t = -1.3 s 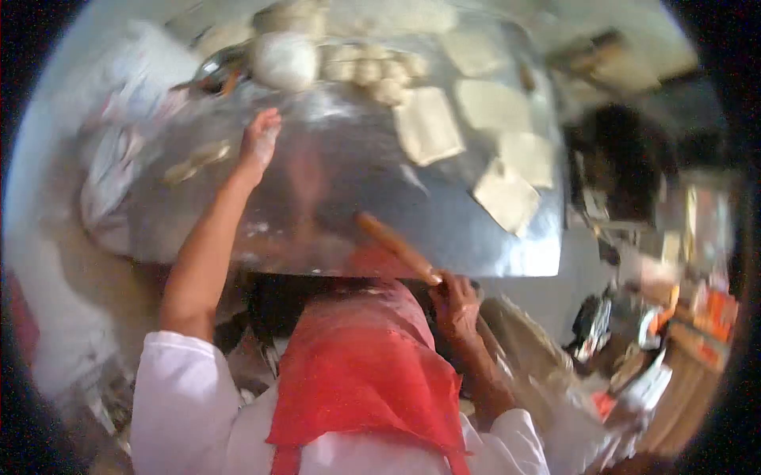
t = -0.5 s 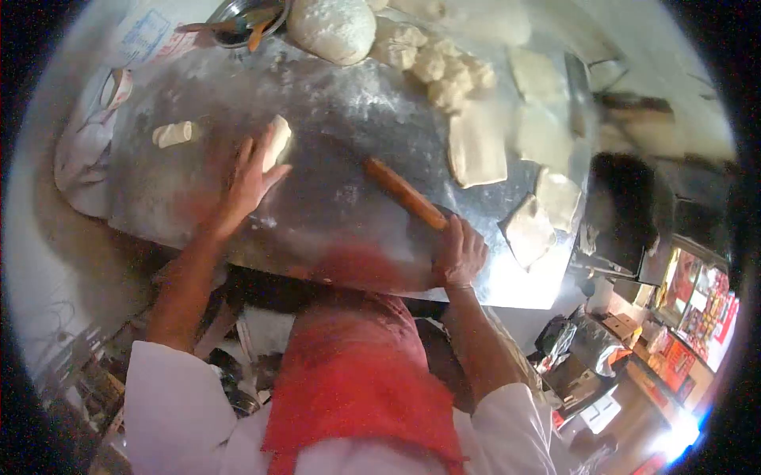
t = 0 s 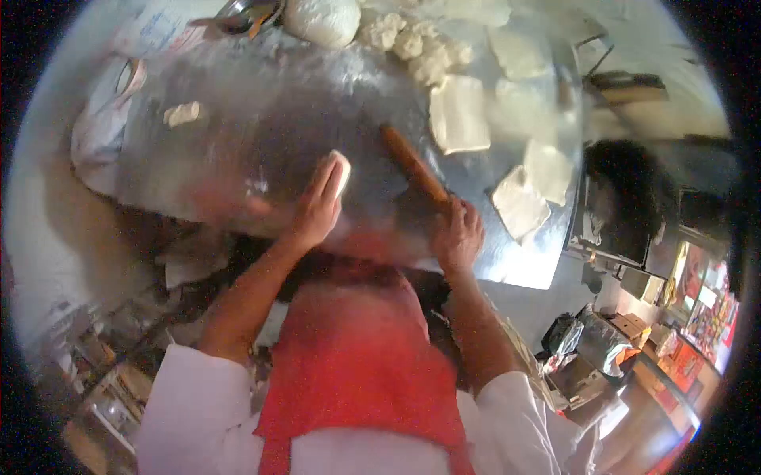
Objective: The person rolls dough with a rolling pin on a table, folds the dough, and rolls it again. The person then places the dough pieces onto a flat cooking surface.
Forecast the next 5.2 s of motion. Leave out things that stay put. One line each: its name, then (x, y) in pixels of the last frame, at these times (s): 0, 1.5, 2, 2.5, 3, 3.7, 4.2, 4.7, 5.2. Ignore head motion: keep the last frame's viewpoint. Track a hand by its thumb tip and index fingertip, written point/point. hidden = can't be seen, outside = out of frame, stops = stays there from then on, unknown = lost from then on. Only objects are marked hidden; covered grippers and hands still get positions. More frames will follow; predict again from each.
wooden rolling pin: (423, 176) (348, 218) (378, 94) (378, 94) (378, 94) (372, 95) (419, 177) (352, 166) (347, 146)
left hand: (341, 186)/(342, 155) (316, 207)/(304, 164) (322, 194)/(316, 184) (337, 132)/(339, 124) (322, 195)/(332, 186) (380, 186)/(386, 144) (360, 161)/(337, 121) (312, 143)/(303, 119) (327, 142)/(313, 103)
right hand: (439, 217)/(452, 195) (365, 231)/(362, 204) (347, 198)/(361, 159) (338, 178)/(375, 149) (354, 179)/(378, 152) (389, 134)/(394, 104) (438, 218)/(449, 191) (385, 187)/(389, 157) (362, 145)/(382, 108)

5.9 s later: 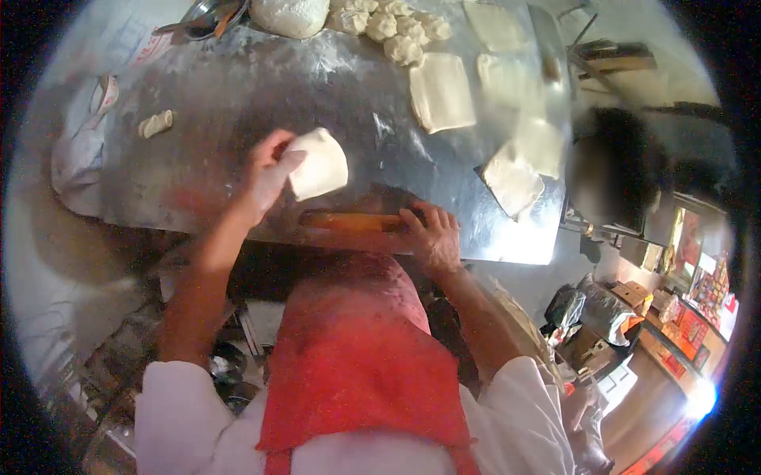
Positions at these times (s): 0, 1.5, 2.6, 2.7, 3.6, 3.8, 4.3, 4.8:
wooden rolling pin: (371, 222) (304, 133) (378, 215) (372, 216) (333, 177) (338, 176) (355, 221) (390, 234)
piece of dough: (316, 164) (297, 159) (288, 111) (325, 97) (334, 166) (334, 166) (334, 166) (341, 176)
left hand: (303, 154)/(300, 147) (276, 120)/(251, 89) (277, 95)/(279, 92) (317, 128)/(313, 117) (308, 172)/(288, 138) (317, 175)/(298, 134) (315, 206)/(307, 169) (328, 144)/(322, 141)
right hand: (407, 235)/(405, 213) (323, 121)/(337, 83) (411, 239)/(415, 217) (407, 238)/(410, 216) (363, 180)/(374, 140) (363, 171)/(375, 130) (388, 237)/(382, 211) (422, 248)/(422, 223)

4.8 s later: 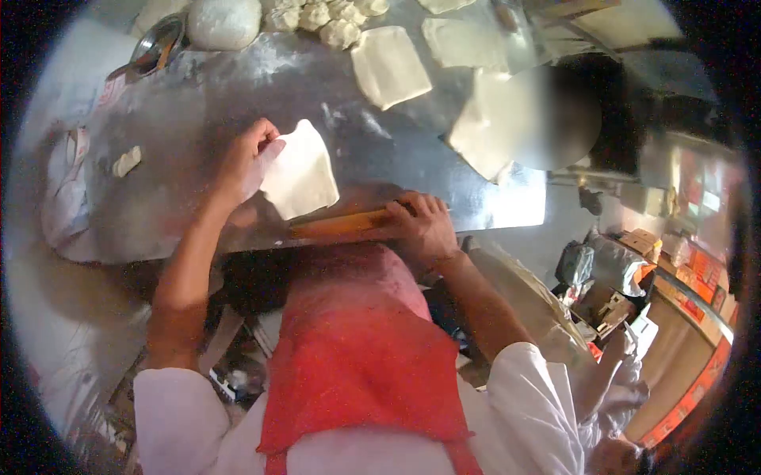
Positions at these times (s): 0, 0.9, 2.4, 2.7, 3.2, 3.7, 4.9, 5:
wooden rolling pin: (360, 221) (300, 177) (372, 241) (283, 172) (273, 180) (306, 182) (287, 167) (245, 163)
piece of dough: (298, 172) (399, 147) stops
piece of dough: (126, 162) (126, 162) (126, 162) (125, 165) (131, 166) (263, 79) (210, 163) (206, 159)
left hand: (278, 145)/(272, 143) (292, 175)/(272, 124) (269, 138)/(268, 126) (130, 170)/(120, 157) (143, 177)/(135, 155) (272, 76)/(291, 53) (221, 124)/(211, 103) (201, 118)/(202, 100)
right hand: (396, 229)/(390, 204) (328, 203)/(333, 165) (391, 280)/(400, 257) (306, 220)/(311, 190) (286, 203)/(289, 181) (306, 208)/(324, 190) (308, 199)/(315, 176) (274, 185)/(277, 160)

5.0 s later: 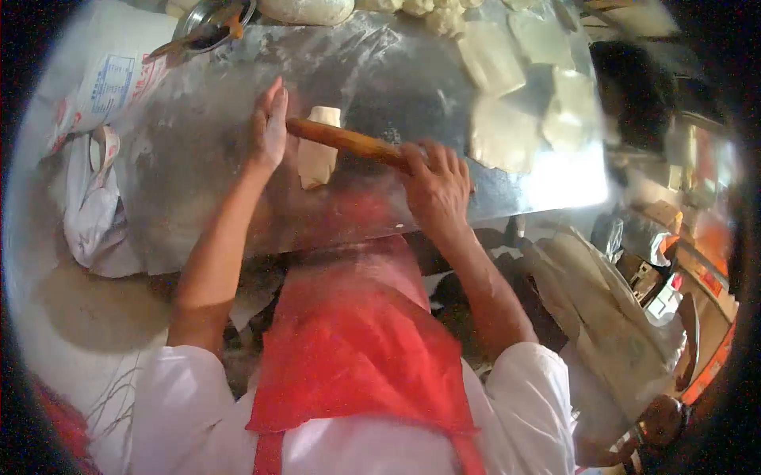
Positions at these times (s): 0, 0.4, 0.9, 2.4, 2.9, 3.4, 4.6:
wooden rolling pin: (371, 147) (342, 106) (337, 179) (374, 33) (374, 33) (371, 56) (330, 148)
left hand: (298, 97)/(291, 78) (313, 78)/(305, 47) (309, 141)/(293, 98) (323, 120)/(322, 116) (340, 142)/(341, 117) (363, 149)/(368, 96) (315, 148)/(302, 96)
right hand: (406, 171)/(411, 146) (354, 120)/(373, 81) (354, 186)/(354, 164) (330, 141)/(372, 112) (385, 109)/(395, 87) (400, 82)/(400, 67) (349, 159)/(374, 117)

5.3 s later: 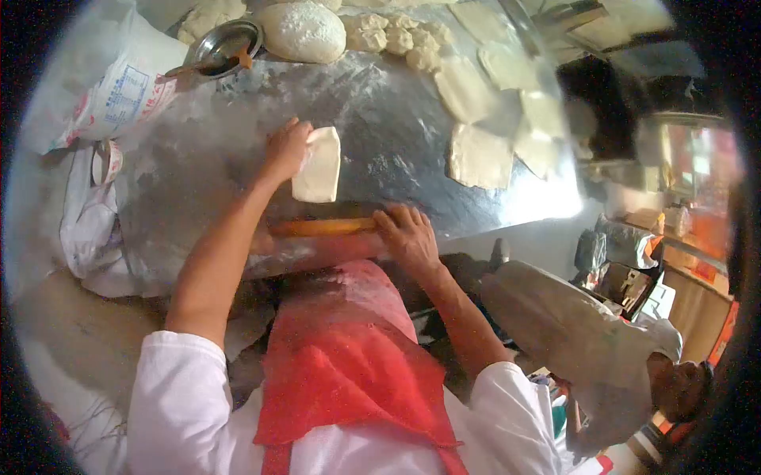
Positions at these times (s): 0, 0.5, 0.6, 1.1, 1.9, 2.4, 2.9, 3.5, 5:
wooden rolling pin: (342, 226) (354, 229) (343, 228) (311, 173) (312, 205) (351, 237) (366, 261) (350, 252) (414, 335)
piece of dough: (316, 165) (305, 170) (305, 170) (305, 170) (305, 170) (311, 167) (346, 192) (341, 189) (344, 183)
left hand: (313, 141)/(309, 123) (254, 174)/(253, 167) (250, 170)/(242, 155) (294, 152)/(283, 112) (291, 214)/(272, 169) (293, 131)/(291, 129) (333, 245)/(335, 228) (316, 186)/(325, 161) (368, 237)/(377, 192)
right hand: (383, 232)/(377, 212) (387, 252)/(386, 226) (379, 247)/(379, 219) (335, 184)/(355, 147) (342, 227)/(342, 196) (385, 249)/(380, 230) (392, 271)/(390, 251) (386, 262)/(386, 239) (401, 348)/(407, 352)

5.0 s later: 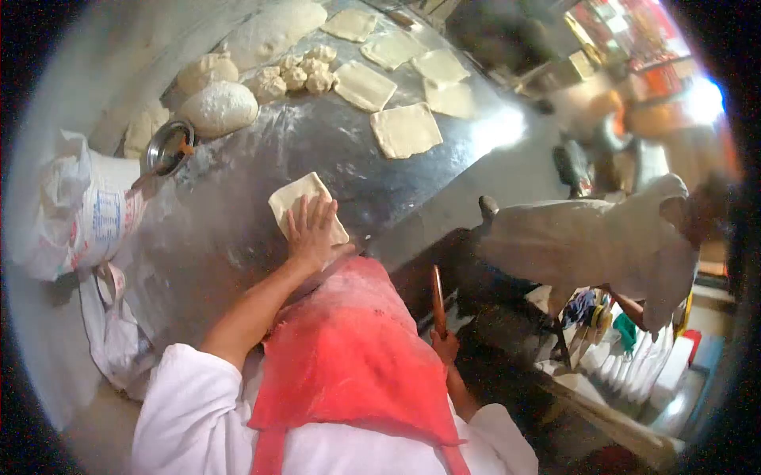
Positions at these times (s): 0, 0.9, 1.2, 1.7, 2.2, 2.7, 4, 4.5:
wooden rolling pin: (439, 311) (451, 318) (485, 314) (489, 269) (468, 270) (456, 144) (348, 36) (348, 36)
piece of dough: (306, 208) (393, 149) (412, 135) (404, 138) stops
small lump of dough: (270, 88) (270, 88) (270, 88) (270, 88) (270, 88) (270, 88) (321, 122) (357, 99)
left hand: (344, 239)/(332, 199) (388, 116)/(385, 103) (409, 146)/(403, 139) (408, 248)/(412, 247) (366, 237)/(372, 230) (363, 195)/(363, 189) (303, 120)/(316, 111) (361, 99)/(366, 92)
right hand: (433, 328)/(441, 330) (441, 342)/(444, 345) (474, 328)/(475, 332) (477, 287)/(477, 291) (455, 291)/(456, 293) (463, 181)/(466, 185) (349, 81)/(343, 83) (350, 91)/(357, 84)

